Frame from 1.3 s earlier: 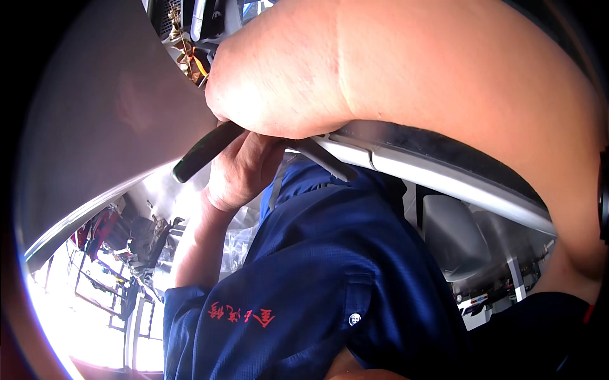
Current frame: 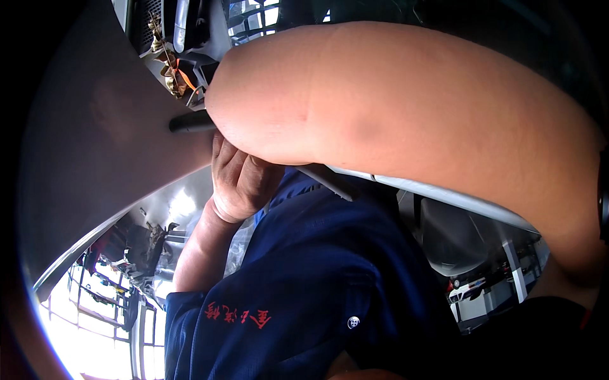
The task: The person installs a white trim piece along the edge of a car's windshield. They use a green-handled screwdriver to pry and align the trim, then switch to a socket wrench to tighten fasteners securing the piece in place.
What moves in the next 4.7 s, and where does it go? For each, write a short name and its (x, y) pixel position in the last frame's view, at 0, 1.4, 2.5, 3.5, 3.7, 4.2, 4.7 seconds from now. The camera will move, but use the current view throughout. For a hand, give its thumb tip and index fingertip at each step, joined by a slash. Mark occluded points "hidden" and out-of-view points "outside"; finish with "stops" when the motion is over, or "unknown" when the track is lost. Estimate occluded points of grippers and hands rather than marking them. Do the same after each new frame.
ratchet wrench with dark green handle: (202, 121) (226, 129) (212, 135) (217, 143) (217, 138) (265, 182) (275, 233)
small metal bit socket: hidden hidden hidden hidden hidden (295, 253) (287, 217)
left hand: (271, 148)/(278, 132) (283, 141)/(293, 131) (285, 146)/(280, 134) (278, 145)/(286, 136) (281, 149)/(289, 135) (293, 147)/(296, 132) (305, 254)/(306, 245)
right hand: (333, 149)/(311, 131) (280, 116)/(272, 108) (277, 126)/(279, 119) (277, 123)/(279, 116) (283, 121)/(280, 114) (292, 248)/(285, 198) (290, 250)/(300, 235)

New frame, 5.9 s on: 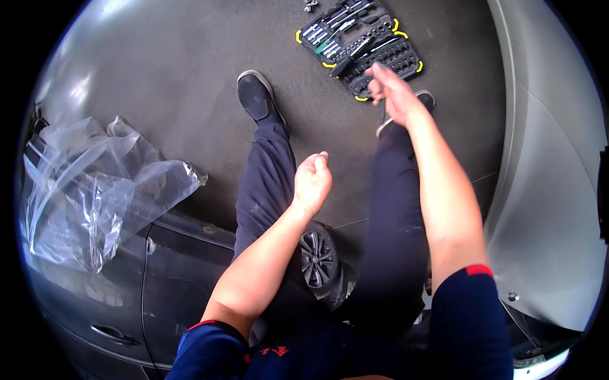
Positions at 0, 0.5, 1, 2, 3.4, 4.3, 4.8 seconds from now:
ratchet wrench with dark green handle: (377, 93) (379, 49) (366, 125) (371, 84) (399, 244) outside hidden
black-handled socket driver: (350, 59) (352, 60) (338, 153) (334, 149) (364, 213) outside hidden
left hand: (325, 149)/(330, 164) (326, 146)/(333, 141) (341, 152)/(326, 157) (341, 147)/(325, 159) (375, 234)/(371, 214) outside unknown
right hand: (370, 67)/(368, 77) (369, 43)/(375, 53) (346, 112)/(349, 129) (356, 74)/(356, 76) (375, 249)/(367, 203) outside unknown

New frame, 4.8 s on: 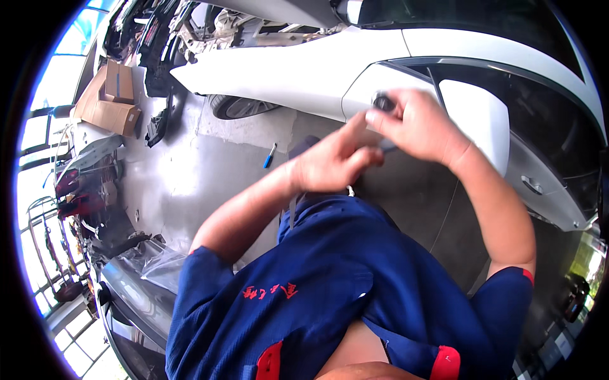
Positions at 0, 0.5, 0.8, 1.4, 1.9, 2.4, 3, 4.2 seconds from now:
ratchet wrench with dark green handle: (383, 104) (496, 27) (507, 20) (450, 23) (424, 23) (422, 23) (421, 23) (422, 9)
black-handled socket driver: (330, 98) outside (370, 15) (369, 2) outside (372, 1) (373, 7) (380, 10)
left hand: (373, 152)/(385, 117) outside outside outside/(371, 3) outside/(368, 1) (377, 0)/(369, 2) (380, 10)/(371, 4) (386, 14)/(371, 13)
right hand: (372, 114)/(381, 114) outside (502, 21)/(495, 14) (446, 22)/(440, 25) (426, 26)/(413, 19) (426, 28)/(416, 21) (425, 28)/(413, 21) (419, 10)/(413, 8)

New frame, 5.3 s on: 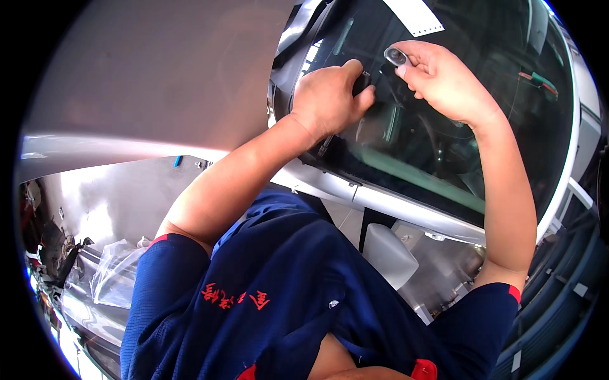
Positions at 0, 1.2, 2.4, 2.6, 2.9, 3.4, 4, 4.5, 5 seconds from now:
ratchet wrench with dark green handle: (400, 59) (402, 69) (379, 73) (380, 73) hidden hidden hidden (390, 77) (401, 84)
black-handled socket driver: (358, 89) (366, 91) (369, 85) (378, 81) (327, 145) (332, 138) (331, 142) (330, 143) (325, 145)
left hand: (370, 88)/(351, 79) (377, 90)/(363, 79) (375, 92)/(354, 83) (371, 73)/(358, 62) (380, 79)/(373, 66) (379, 74)/(377, 64) (378, 74)/(374, 65) (372, 74)/(371, 63) (380, 76)/(370, 64)
right hand: (400, 71)/(393, 59) (380, 66)/(383, 78) (395, 87)/(392, 90) (397, 84)/(396, 87) (389, 86)/(398, 109) (410, 91)/(423, 91) (395, 84)/(414, 97) (398, 87)/(406, 97) (410, 100)/(416, 111)

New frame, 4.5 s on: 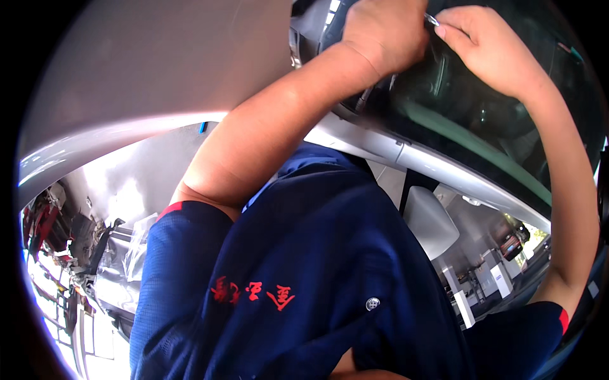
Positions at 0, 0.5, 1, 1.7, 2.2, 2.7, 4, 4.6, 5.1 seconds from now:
ratchet wrench with dark green handle: (434, 21) (452, 29) (476, 42) (429, 18) (404, 9) (401, 9) outside (400, 4) (446, 15)
black-handled socket driver: (367, 95) (361, 98) (364, 99) (358, 99) (387, 31) (387, 37) (381, 38) (384, 33) (374, 32)
left hand: (411, 18)/(407, 5) (421, 20)/(408, 6) (417, 25)/(405, 6) (415, 22)/(397, 1) (398, 33)/(375, 3) (397, 42)/(377, 20) (400, 41)/(380, 21) (396, 37)/(379, 19) (395, 34)/(368, 22)
right hand: (445, 33)/(454, 45) (468, 47)/(472, 61) (464, 21)/(460, 47) outside/(415, 5) outside (422, 20)/(385, 0) (407, 9)/(394, 5) (409, 16)/(391, 12) (420, 23)/(409, 27)

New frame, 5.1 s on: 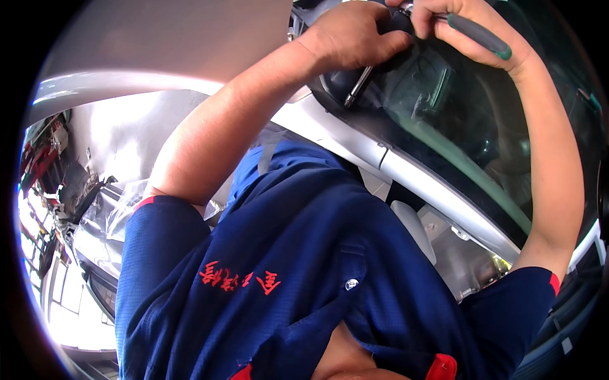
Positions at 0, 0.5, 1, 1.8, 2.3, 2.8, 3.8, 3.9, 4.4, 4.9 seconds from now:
ratchet wrench with dark green handle: (461, 25) (463, 23) (429, 7) (468, 34) outside (484, 35) (509, 71) (509, 72) hidden hidden
black-handled socket driver: (388, 34) (389, 32) (408, 35) (393, 27) (394, 23) (401, 36) (398, 41) (398, 40) (376, 70) (383, 69)
left hand: (408, 38)/(385, 25) (411, 42)/(392, 31) (418, 43)/(394, 22) (417, 28)/(393, 25) (427, 33)/(404, 21) (422, 45)/(396, 33) (422, 38)/(393, 24) (420, 36)/(392, 22) (412, 40)/(411, 23) (425, 41)/(408, 25)
right hand: (433, 29)/(419, 30) (429, 27)/(417, 24) (422, 22)/(406, 8) (498, 44)/(476, 31) outside (468, 17)/(476, 13) (501, 48)/(495, 36) (502, 49)/(497, 38) outside outside

